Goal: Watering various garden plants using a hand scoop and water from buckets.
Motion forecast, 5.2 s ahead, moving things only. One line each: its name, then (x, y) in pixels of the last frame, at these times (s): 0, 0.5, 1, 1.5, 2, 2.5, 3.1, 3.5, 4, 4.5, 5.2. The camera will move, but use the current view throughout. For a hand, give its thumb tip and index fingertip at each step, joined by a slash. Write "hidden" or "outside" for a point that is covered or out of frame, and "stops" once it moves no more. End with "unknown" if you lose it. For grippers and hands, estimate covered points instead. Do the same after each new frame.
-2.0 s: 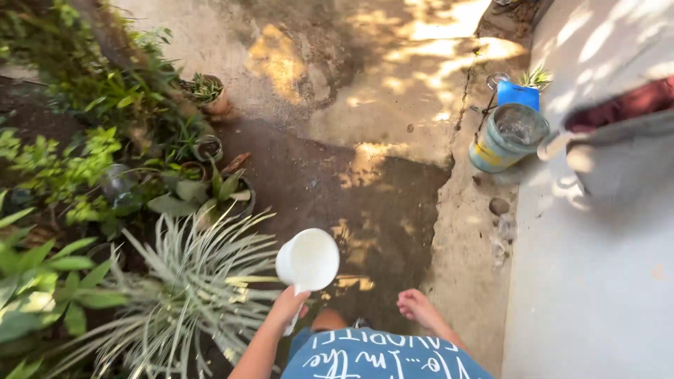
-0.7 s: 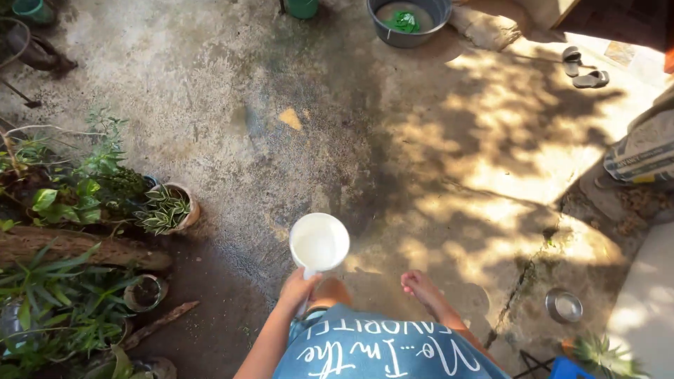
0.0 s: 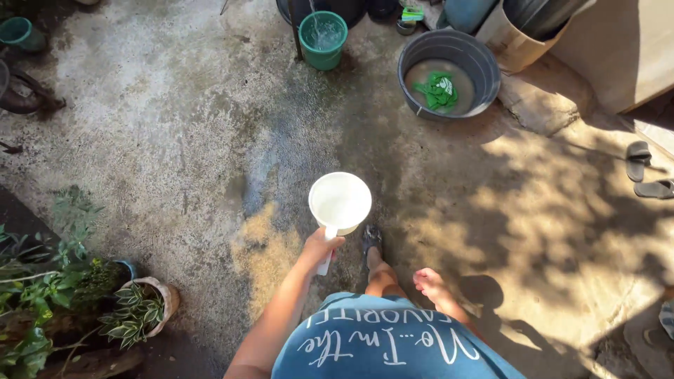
white plastic water scoop: (340, 202) (306, 77) outside outside outside (298, 30) (295, 43) (296, 37) (311, 13) (309, 19) (282, 113)
small teal bucket with wire handle: (322, 39) (322, 39) (322, 39) (322, 39) (322, 39) (322, 39) (322, 39) (323, 29) (323, 31) (326, 39) (264, 106)
left hand: (342, 238)/(339, 235) (318, 104)/(316, 106) (295, 8)/(293, 12) outside outside (320, 27)/(317, 33) (317, 38)/(313, 44) (316, 32)/(313, 38) (331, 8)/(326, 17) (332, 6)/(329, 20) (310, 89)/(306, 104)
right hand: (414, 273)/(413, 273) (389, 116)/(389, 119) (354, 28)/(356, 32) outside outside (329, 64)/(326, 67) (324, 68)/(320, 71) (323, 48)/(319, 51) (331, 18)/(333, 20) (330, 32)/(329, 33) (255, 100)/(258, 100)

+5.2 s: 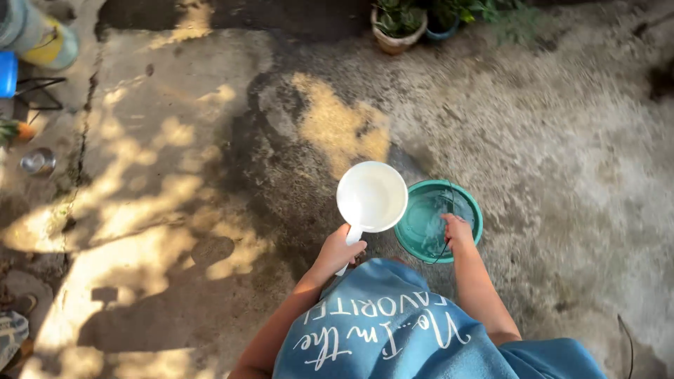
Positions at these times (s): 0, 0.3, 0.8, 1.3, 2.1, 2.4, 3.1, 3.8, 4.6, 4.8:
white plastic water scoop: (372, 197) (302, 103) outside outside outside outside outside outside outside outside
small teal bucket with wire handle: (437, 221) (379, 122) outside outside outside outside outside outside outside outside
left hand: (364, 242)/(362, 229) (303, 151)/(300, 139) (175, 24)/(178, 25) outside outside outside outside outside outside outside
right hand: (444, 214)/(443, 216) (388, 110)/(393, 116) outside outside outside outside outside outside outside outside

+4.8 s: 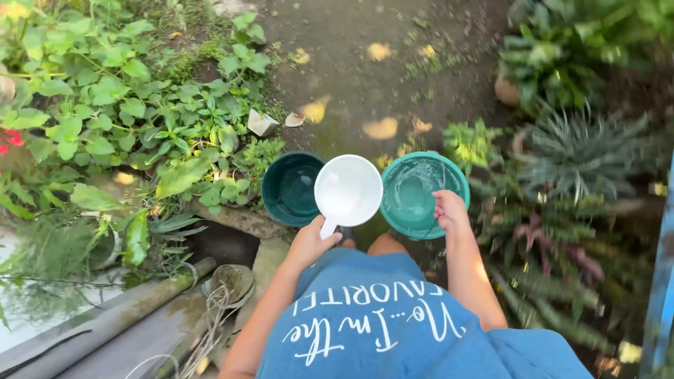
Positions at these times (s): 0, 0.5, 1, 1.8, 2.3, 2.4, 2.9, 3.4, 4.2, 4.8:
white plastic water scoop: (349, 191) (337, 111) (283, 80) (284, 93) (276, 108) (277, 119) (287, 181) (297, 188) (297, 117) outside
small teal bucket with wire handle: (423, 195) (377, 92) (307, 65) (278, 78) stops
left hand: (340, 236)/(332, 219) (350, 146)/(337, 141) (305, 103)/(296, 105) (306, 91)/(301, 99) (299, 88)/(297, 101) (300, 97)/(298, 109) (347, 160)/(343, 166) (369, 190)/(367, 195) (325, 144)/(306, 160) outside
right hand: (435, 193)/(442, 197) (373, 94)/(377, 94) (307, 63)/(309, 63) (283, 76)/(283, 75) (288, 75)/(294, 81) (289, 87)/(299, 97) (307, 159)/(297, 162) (312, 175)/(305, 175) (323, 97)/(317, 107) outside

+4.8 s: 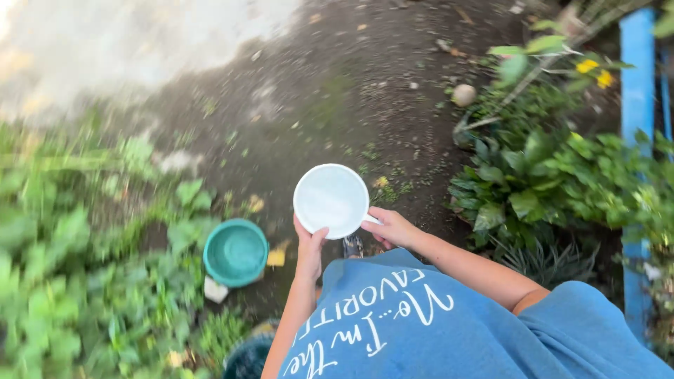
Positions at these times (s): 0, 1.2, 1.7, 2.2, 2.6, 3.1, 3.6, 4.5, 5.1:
white plastic water scoop: (331, 201) outside outside outside outside outside outside outside outside
left hand: (325, 230)/(299, 206) outside outside outside outside outside outside outside outside
right hand: (362, 224)/(357, 217) outside outside outside outside outside outside outside outside

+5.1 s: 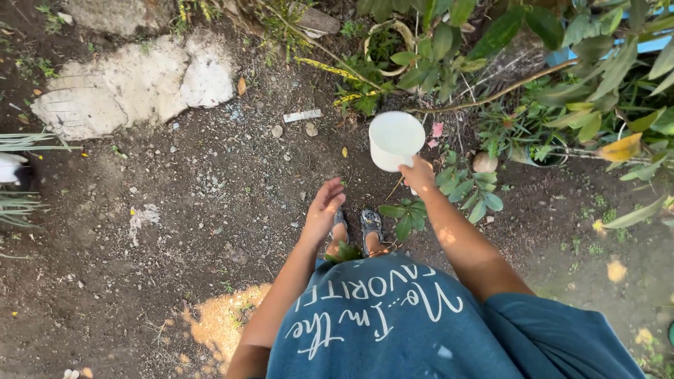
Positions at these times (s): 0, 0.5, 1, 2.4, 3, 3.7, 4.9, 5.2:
white plastic water scoop: (396, 140) (344, 97) (328, 79) (341, 99) (340, 125) (417, 114) (364, 154) (434, 234)
left hand: (341, 198)/(339, 181) (320, 208)/(314, 192) (305, 201)/(299, 186) (314, 200)/(308, 184) (322, 206)/(318, 191) (339, 207)/(341, 192) (352, 215)/(345, 193) (404, 255)/(386, 223)
right hand: (400, 167)/(407, 159) (351, 104)/(357, 106) (339, 95)/(340, 87) (341, 95)/(346, 92) (352, 145)/(357, 128) (421, 120)/(421, 123) (386, 175)/(384, 166) (429, 297)/(442, 272)

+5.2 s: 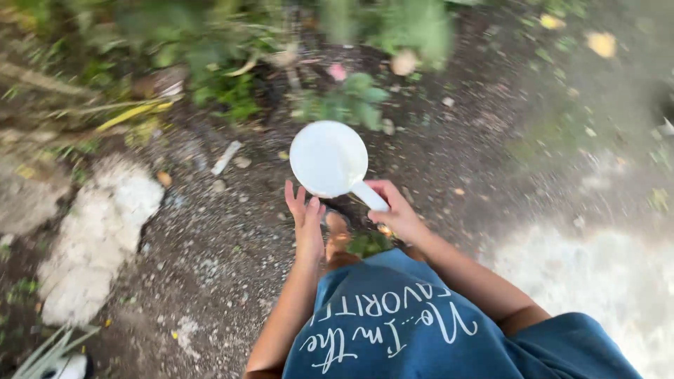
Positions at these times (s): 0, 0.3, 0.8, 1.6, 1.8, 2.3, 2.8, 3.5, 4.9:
white plastic water scoop: (329, 159) (451, 184) (637, 164) outside outside outside outside outside outside
left hand: (315, 199)/(288, 185) (432, 215)/(410, 193) (603, 180)/(584, 148) outside outside outside outside outside outside
right hand: (370, 214)/(367, 184) (480, 252)/(483, 221) (635, 233)/(651, 210) outside outside outside outside outside outside

